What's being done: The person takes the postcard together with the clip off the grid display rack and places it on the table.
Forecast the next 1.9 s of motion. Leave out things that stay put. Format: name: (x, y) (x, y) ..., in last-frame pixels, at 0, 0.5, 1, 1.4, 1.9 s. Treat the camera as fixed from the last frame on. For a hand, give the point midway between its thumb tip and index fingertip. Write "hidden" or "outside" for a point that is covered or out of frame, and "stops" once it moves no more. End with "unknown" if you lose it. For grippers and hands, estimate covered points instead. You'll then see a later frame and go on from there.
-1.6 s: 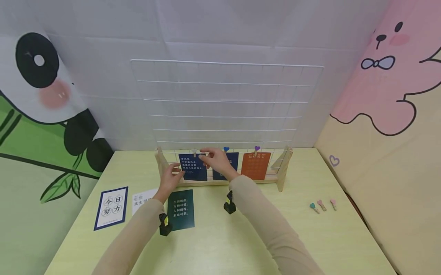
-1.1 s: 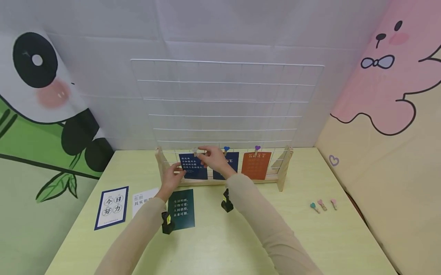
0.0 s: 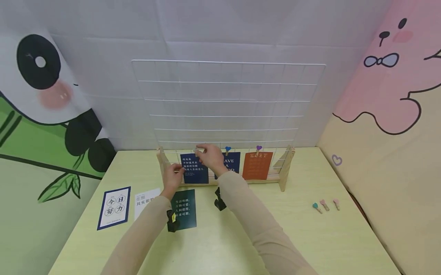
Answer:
blue postcard with Chinese text: (195, 168) (198, 176) (198, 176) (199, 177) hidden

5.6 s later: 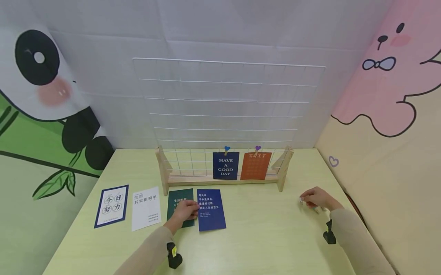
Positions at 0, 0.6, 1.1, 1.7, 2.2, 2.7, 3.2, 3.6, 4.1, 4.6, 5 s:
left hand: (194, 205) (192, 205) (190, 200) (185, 181) (186, 176) (194, 175) (199, 173) (201, 171) (203, 169) (205, 165) (205, 163)
right hand: (294, 198) (294, 205) (295, 201) (289, 180) (274, 170) (258, 169) (248, 166) (243, 164) (238, 159) (231, 155) (226, 150)

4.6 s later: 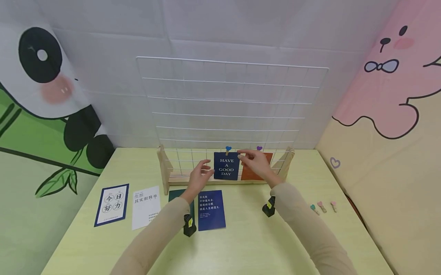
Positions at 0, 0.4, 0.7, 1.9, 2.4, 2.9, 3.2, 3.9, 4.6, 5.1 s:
navy HAVE A GOOD DAY postcard: (227, 166) (227, 166) (227, 166) (226, 166) (226, 167) (226, 168) (227, 168) (227, 174) (230, 182) (234, 191)
blue heart clip: (228, 150) (228, 150) (228, 150) (228, 149) (228, 149) (228, 149) (228, 148) (235, 151) (245, 157) (253, 167)
left hand: (206, 165) (206, 163) (207, 162) (210, 161) (210, 161) (210, 162) (210, 162) (210, 167) (211, 175) (215, 182)
right hand: (232, 155) (228, 150) (226, 149) (221, 147) (221, 147) (221, 147) (222, 145) (228, 148) (239, 155) (246, 165)

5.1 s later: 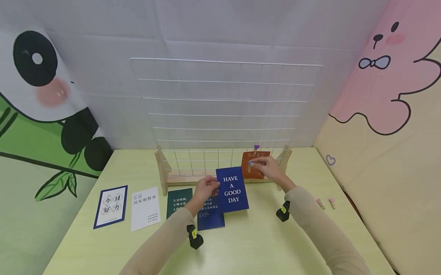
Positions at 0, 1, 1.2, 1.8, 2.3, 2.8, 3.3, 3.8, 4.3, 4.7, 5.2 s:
navy HAVE A GOOD DAY postcard: (232, 189) (240, 205) stops
blue heart clip: (251, 166) (277, 186) (282, 189) (292, 202) (293, 204) (291, 204) (291, 205) (291, 205) hidden hidden hidden
left hand: (213, 181) (220, 196) (221, 198) (220, 201) (219, 198) (216, 194) (216, 181) (222, 171) (229, 166) (232, 163) (234, 160)
right hand: (244, 164) (271, 183) (275, 187) (285, 200) (286, 203) (287, 202) (282, 182) (269, 164) (260, 152) (257, 148) (252, 146)

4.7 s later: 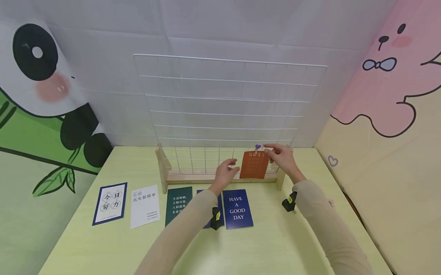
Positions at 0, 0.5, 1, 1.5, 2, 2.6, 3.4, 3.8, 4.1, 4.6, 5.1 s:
orange postcard: (255, 165) (255, 165) (255, 165) (254, 164) (253, 164) (253, 164) (255, 167) (255, 168) (256, 172) (262, 184) (263, 198)
purple heart clip: (258, 148) (258, 148) (257, 148) (257, 148) (257, 149) (256, 149) (256, 149) (258, 148) (259, 149) (268, 153) (278, 170)
left hand: (232, 164) (234, 160) (236, 158) (237, 159) (238, 159) (239, 157) (238, 156) (237, 158) (237, 161) (240, 171) (240, 183)
right hand: (258, 148) (253, 146) (250, 146) (250, 146) (250, 146) (250, 146) (249, 147) (250, 145) (253, 146) (261, 153) (271, 168)

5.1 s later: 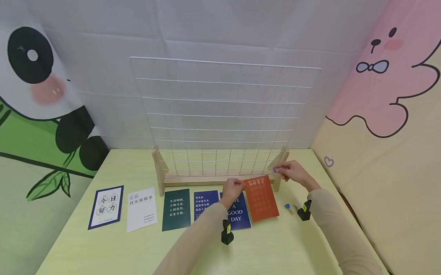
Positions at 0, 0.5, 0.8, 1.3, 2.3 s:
orange postcard: (261, 199) (261, 208) stops
purple heart clip: (275, 171) (280, 195) (278, 201) (279, 206) (275, 206)
left hand: (238, 185) (239, 194) (238, 195) (238, 198) unknown
right hand: (269, 169) (274, 191) (272, 198) (272, 203) unknown

